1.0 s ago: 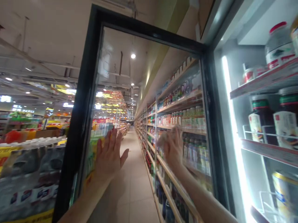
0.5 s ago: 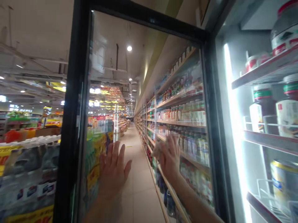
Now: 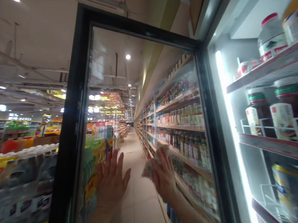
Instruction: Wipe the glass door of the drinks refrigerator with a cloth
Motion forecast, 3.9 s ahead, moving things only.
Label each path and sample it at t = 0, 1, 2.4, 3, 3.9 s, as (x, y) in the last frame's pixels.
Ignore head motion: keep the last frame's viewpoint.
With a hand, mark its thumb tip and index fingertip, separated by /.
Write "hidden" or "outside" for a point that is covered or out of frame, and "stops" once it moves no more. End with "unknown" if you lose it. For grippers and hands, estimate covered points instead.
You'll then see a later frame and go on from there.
small beige cleaning cloth: (156, 162) (154, 195) (137, 199) (158, 131) (117, 124)
left hand: (127, 167)/(123, 154) (140, 204)/(140, 188) outside/(121, 209) outside/(113, 211) (93, 188)/(89, 169)
right hand: (161, 170)/(157, 160) (163, 198)/(156, 189) (147, 201)/(140, 192) (148, 150)/(146, 139) (116, 133)/(111, 123)

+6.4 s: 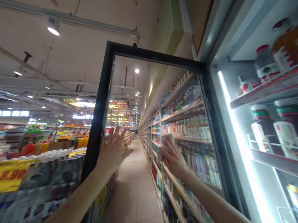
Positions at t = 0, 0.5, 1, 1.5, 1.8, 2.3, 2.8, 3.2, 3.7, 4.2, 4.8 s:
small beige cleaning cloth: (165, 145) (157, 154) (168, 164) (196, 181) (163, 196) (194, 206) (195, 210) (159, 209) (119, 194) (137, 179) outside
left hand: (131, 147)/(126, 131) (128, 169)/(126, 151) (126, 191)/(124, 170) (127, 205)/(125, 181) (130, 212)/(126, 188) (127, 219)/(126, 197) outside/(124, 215) outside/(124, 220) outside outside outside/(120, 217)
right hand: (173, 151)/(168, 143) (163, 160)/(161, 151) (169, 173)/(168, 162) (186, 188)/(189, 175) (170, 208)/(166, 193) (191, 221)/(190, 205) (191, 221)/(188, 205) (161, 220)/(151, 209) outside/(108, 220) (136, 206)/(130, 194) outside/(159, 220)

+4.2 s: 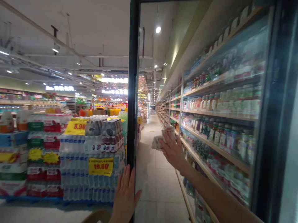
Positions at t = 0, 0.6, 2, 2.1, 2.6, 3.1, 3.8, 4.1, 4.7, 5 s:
small beige cleaning cloth: (163, 139) (186, 175) (196, 153) (221, 150) (244, 146) (228, 142) (191, 136) (228, 124) (196, 128) (192, 119)
left hand: (137, 185)/(136, 169) (153, 172)/(152, 159) unknown
right hand: (163, 156)/(158, 148) (194, 175)/(182, 168) (205, 161)/(200, 150) (216, 157)/(217, 147) (223, 152)/(228, 142) (218, 146)/(225, 136) (199, 141)/(195, 133) (216, 132)/(219, 122) (200, 134)/(197, 125) (198, 126)/(195, 117)

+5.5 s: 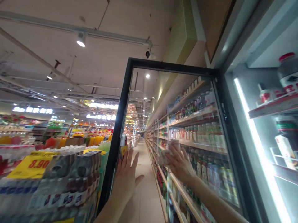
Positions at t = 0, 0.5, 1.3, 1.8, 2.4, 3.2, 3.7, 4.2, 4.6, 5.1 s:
small beige cleaning cloth: (169, 153) (154, 152) (147, 140) (141, 174) (133, 161) (150, 146) (155, 184) (140, 192) (139, 172) (135, 130)
left hand: (139, 170)/(139, 152) (137, 171)/(138, 153) (153, 139)/(154, 134) (152, 181)/(156, 168) (143, 176)/(145, 163) (158, 161)/(162, 151) (157, 185)/(164, 176) (145, 187)/(152, 175) (146, 177)/(151, 164) (146, 139)/(147, 129)
right hand: (177, 158)/(172, 149) (162, 156)/(155, 149) (166, 158)/(164, 147) (167, 160)/(163, 149) (181, 156)/(178, 144) (189, 155)/(187, 144) stops

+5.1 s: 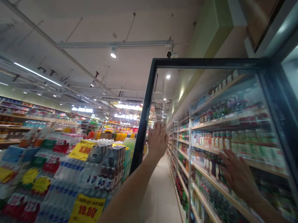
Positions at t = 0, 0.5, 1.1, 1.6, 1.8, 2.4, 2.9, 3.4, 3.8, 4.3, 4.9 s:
small beige cleaning cloth: (158, 130) (180, 150) (159, 117) (188, 150) (164, 121) (182, 164) outside (161, 164) (159, 154) (167, 164) (178, 144)
left hand: (169, 140)/(170, 130) (181, 149)/(186, 139) (171, 127)/(171, 118) (188, 149)/(195, 141) (178, 133)/(179, 123) (184, 165)/(193, 157) outside (166, 187)/(174, 177) (166, 175)/(172, 165) (171, 173)/(178, 164) (182, 157)/(181, 140)
right hand: (224, 166)/(221, 153) (223, 166)/(221, 153) (224, 165)/(220, 152) (224, 166)/(220, 152) (224, 166)/(220, 152) (225, 166)/(221, 152) (224, 165)/(221, 152) (224, 166)/(221, 151) (224, 165)/(221, 152) (225, 165)/(221, 152) (190, 163)/(188, 148)

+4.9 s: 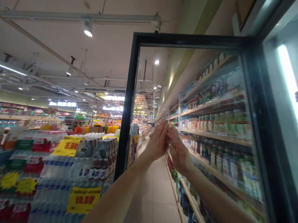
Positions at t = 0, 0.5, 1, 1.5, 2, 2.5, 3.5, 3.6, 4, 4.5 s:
small beige cleaning cloth: (163, 130) (203, 118) (216, 109) (229, 121) (227, 138) (237, 158) (204, 172) (177, 178) (177, 186) (178, 208)
left hand: (167, 142)/(166, 126) (149, 142)/(147, 129) (149, 143)/(147, 129) (149, 143)/(148, 130) (150, 161)/(151, 147) (150, 162)/(150, 148) (147, 191)/(147, 172) (147, 191)/(147, 173) (148, 191)/(147, 173) (149, 194)/(147, 175)
right hand: (174, 146)/(172, 132) (195, 123)/(195, 116) (208, 115)/(208, 106) (217, 128)/(216, 116) (213, 144)/(220, 133) (216, 162)/(224, 152) (198, 184)/(199, 171) (186, 191)/(180, 175) (191, 202)/(183, 185) outside/(176, 206)

